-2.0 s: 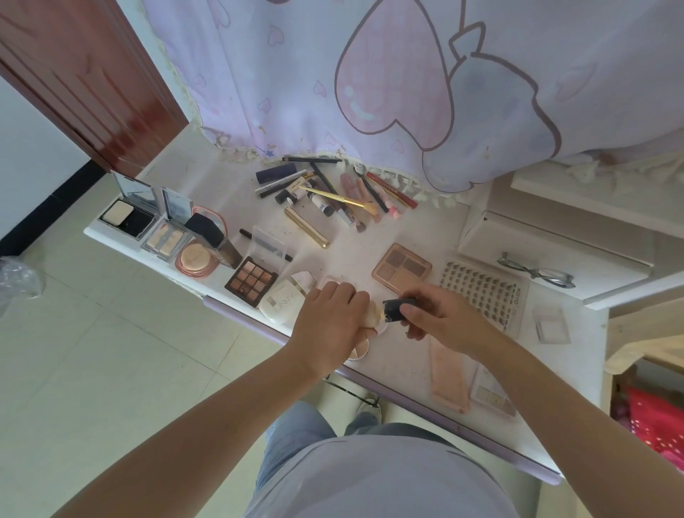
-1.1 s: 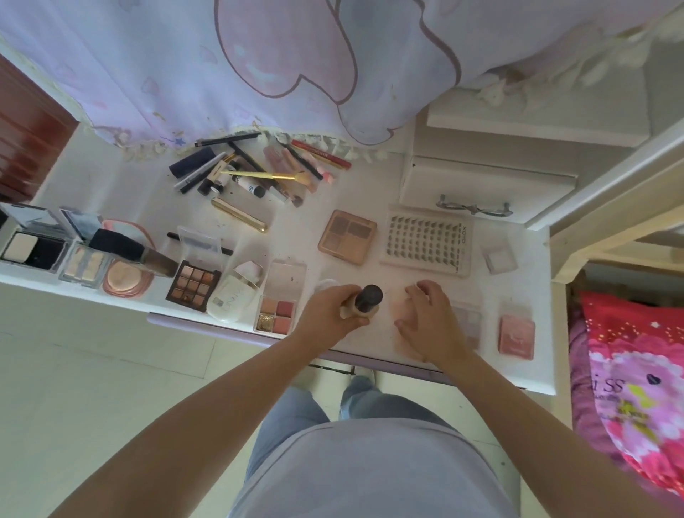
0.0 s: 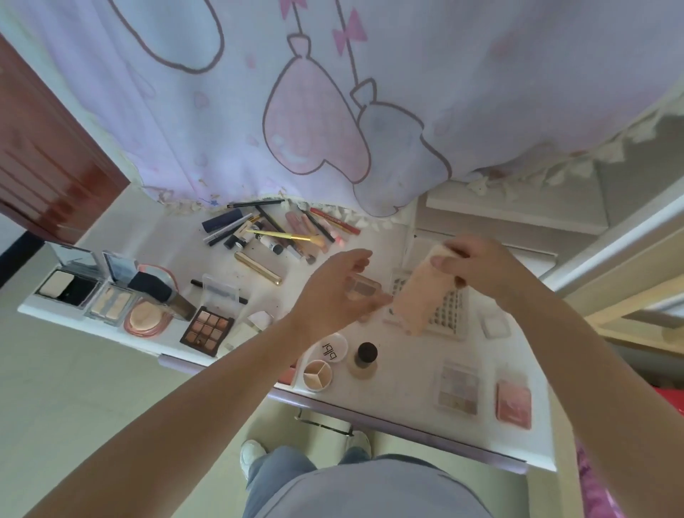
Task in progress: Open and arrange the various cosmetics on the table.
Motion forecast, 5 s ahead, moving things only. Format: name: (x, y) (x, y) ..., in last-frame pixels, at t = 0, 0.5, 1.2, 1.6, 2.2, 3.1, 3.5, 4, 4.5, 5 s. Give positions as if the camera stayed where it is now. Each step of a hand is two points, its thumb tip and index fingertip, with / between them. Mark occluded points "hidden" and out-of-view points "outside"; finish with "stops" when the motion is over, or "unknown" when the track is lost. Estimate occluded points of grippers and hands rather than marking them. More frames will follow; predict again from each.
peach cosmetic tube: (425, 290) (404, 206) (368, 218) (383, 283) (396, 499) (425, 381) (470, 402) stops
white nine-pan glitter palette: (458, 388) (458, 388) (458, 388) (458, 388) (458, 388) (458, 388) (456, 392) (499, 401) (511, 395) (471, 421)
left hand: (390, 295)/(371, 248) (400, 231)/(389, 241) (367, 202)/(377, 218) (368, 251)/(383, 267) (388, 451)/(386, 449) (390, 386)/(374, 388) (416, 412)/(401, 393) (458, 404)/(452, 376) (455, 394)/(460, 363) (434, 435)/(425, 411)
right hand: (428, 258)/(428, 268) (406, 192)/(399, 196) (411, 189)/(403, 180) (419, 243)/(405, 210) (420, 408)/(412, 412) (426, 354)/(416, 342) (464, 411)/(448, 374) (518, 433)/(480, 389) (502, 389)/(486, 377) (464, 358)/(462, 374)

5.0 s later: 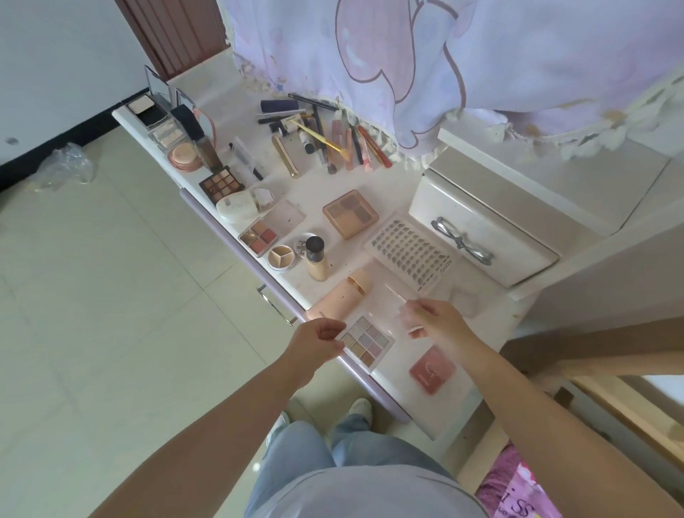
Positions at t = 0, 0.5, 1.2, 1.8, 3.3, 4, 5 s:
pink blush compact: (432, 370) (432, 370) (397, 343) (391, 329) (413, 383) stops
small clear square compact: (462, 301) (462, 301) (462, 301) (462, 301) (465, 302) (464, 281) (465, 303)
left hand: (341, 349)/(345, 329) (334, 356)/(335, 347) (386, 350)/(390, 326) (370, 340)/(379, 314) (395, 373)/(395, 361) (432, 280)/(439, 259) (444, 304)/(449, 305)
right hand: (405, 305)/(396, 318) (425, 314)/(427, 303) (394, 367)/(394, 341) (391, 344)/(387, 329) (464, 316)/(468, 293) (472, 289)/(474, 279) (484, 313)/(477, 305)

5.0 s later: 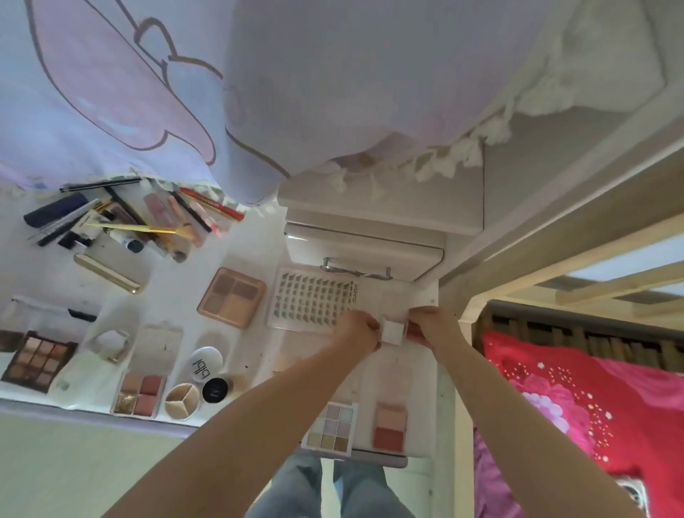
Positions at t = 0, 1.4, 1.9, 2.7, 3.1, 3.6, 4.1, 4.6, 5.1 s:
clear false eyelash case: (312, 299) (320, 313) (314, 286) (335, 314) (308, 326) (305, 322) (321, 318) stops
left hand: (373, 334)/(377, 329) (255, 311)/(251, 304) (299, 335)/(299, 248) (302, 337)/(310, 261) (253, 330)/(274, 296) (268, 342)/(282, 300) (280, 331)/(280, 312) (279, 335)/(278, 313) (268, 321)/(266, 299)
right hand: (408, 319)/(399, 316) (327, 355)/(339, 292) (354, 351)/(336, 295) (362, 357)/(320, 307) (427, 240)/(361, 277) (384, 286)/(371, 288) (361, 268)/(357, 276) (365, 268)/(365, 277) (368, 279)/(372, 256)

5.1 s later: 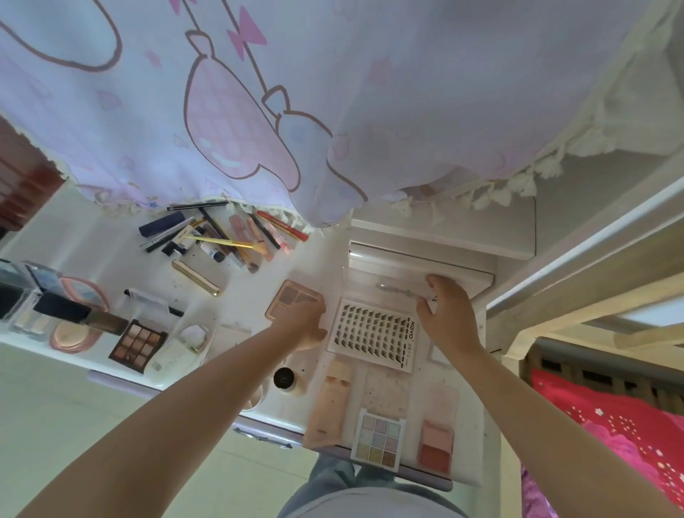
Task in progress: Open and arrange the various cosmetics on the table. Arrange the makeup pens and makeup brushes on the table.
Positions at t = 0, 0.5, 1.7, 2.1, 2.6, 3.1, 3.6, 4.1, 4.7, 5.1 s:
tan four-pan contour palette: (293, 301) (293, 301) (226, 266) (264, 283) (286, 310) (291, 317) (286, 317) (284, 308) stops
left hand: (326, 328)/(324, 310) (272, 316)/(268, 291) (212, 281)/(242, 225) (235, 301)/(270, 250) (268, 327)/(283, 288) (272, 331)/(275, 307) (262, 316)/(268, 297) (133, 250)/(125, 217) (53, 247)/(45, 220) (94, 231)/(104, 212)
right hand: (420, 297)/(424, 277) (347, 332)/(344, 316) (215, 280)/(209, 246) (329, 218)/(300, 246) (321, 295)/(312, 288) (319, 298)/(311, 296) (316, 297)/(316, 301) (184, 225)/(195, 219) (194, 339)/(193, 318) (183, 327)/(176, 313)

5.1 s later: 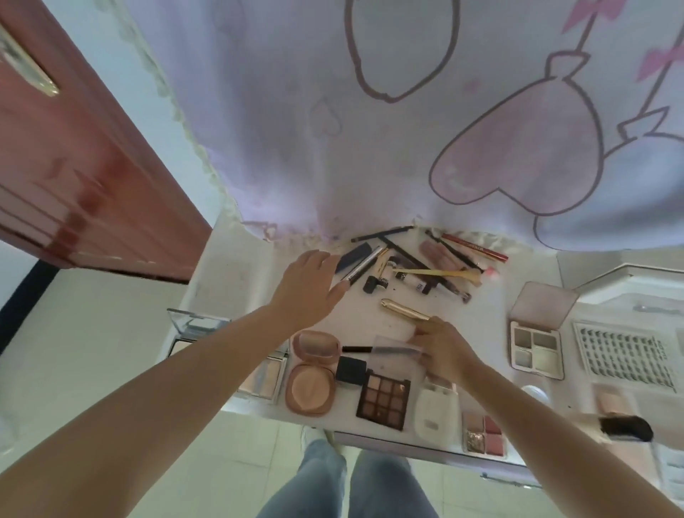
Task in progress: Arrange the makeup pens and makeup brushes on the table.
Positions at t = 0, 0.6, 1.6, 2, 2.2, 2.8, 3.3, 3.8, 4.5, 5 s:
slim black makeup pencil: (383, 350) (387, 229) (276, 213) (268, 254) (272, 268) (272, 279) (265, 290) (256, 303) stops
gold mascara tube: (405, 311) (405, 311) (405, 311) (405, 311) (411, 311) (376, 293) (328, 228) (321, 216) (329, 234) (328, 245)
left hand: (344, 278)/(336, 254) (372, 239)/(371, 237) (265, 222)/(274, 217) (264, 256)/(263, 264) (272, 268)/(267, 275) (282, 270)/(266, 254) (333, 234)/(321, 234) (314, 220)/(297, 213) (312, 262)/(295, 243) (311, 283)/(298, 258)
right hand: (422, 371)/(413, 357) (404, 222)/(402, 223) (302, 196)/(296, 186) (399, 302)/(403, 290) (426, 321)/(424, 307) (387, 293)/(380, 293) (345, 192)/(331, 200) (340, 207)/(332, 220) (337, 232)/(337, 234) (342, 234)/(332, 242)

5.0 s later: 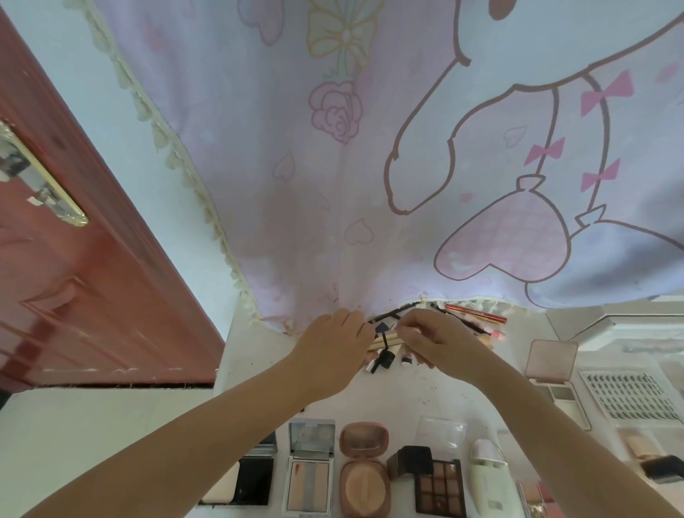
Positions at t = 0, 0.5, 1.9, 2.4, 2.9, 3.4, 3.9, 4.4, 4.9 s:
gold mascara tube: (385, 341) (375, 325) (321, 338) (328, 342) (344, 351) stops
beige concealer tube with black cap: (388, 358) (388, 358) (390, 340) (399, 299) (423, 282) (414, 285) (412, 274) (410, 254) (410, 266)
left hand: (365, 376)/(352, 355) (365, 336)/(352, 323) (333, 359)/(317, 349) (394, 309)/(385, 303) (403, 280)/(405, 304) (401, 289)/(388, 293) (398, 278)/(388, 268) (394, 267)/(384, 254) (387, 288)/(381, 274)
right hand: (393, 328)/(392, 338) (392, 336)/(380, 314) (396, 354)/(389, 340) (412, 292)/(407, 295) (433, 256)/(445, 281) (424, 297)/(424, 272) (424, 284)/(426, 245) (415, 253)/(418, 231) (419, 260)/(417, 270)

